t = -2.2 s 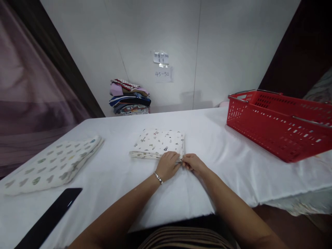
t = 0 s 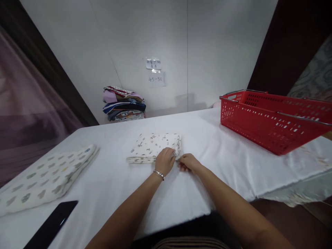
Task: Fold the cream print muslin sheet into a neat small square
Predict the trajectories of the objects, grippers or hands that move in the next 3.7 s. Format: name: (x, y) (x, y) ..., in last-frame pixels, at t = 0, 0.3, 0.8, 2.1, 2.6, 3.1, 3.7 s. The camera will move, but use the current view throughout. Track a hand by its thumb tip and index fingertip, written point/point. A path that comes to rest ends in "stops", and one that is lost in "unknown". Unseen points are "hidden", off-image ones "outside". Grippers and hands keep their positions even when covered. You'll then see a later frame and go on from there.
left hand: (174, 156)/(176, 152) (173, 155)/(175, 151) (174, 155)/(176, 151) (174, 164)/(179, 157) (173, 162)/(177, 155) (172, 162)/(177, 156) (173, 164)/(179, 160)
right hand: (177, 160)/(180, 162) (176, 158)/(175, 162) (177, 158)/(179, 156) (182, 165)/(186, 149) (186, 142)/(185, 135) (181, 139)/(177, 135) (183, 136)/(178, 135)

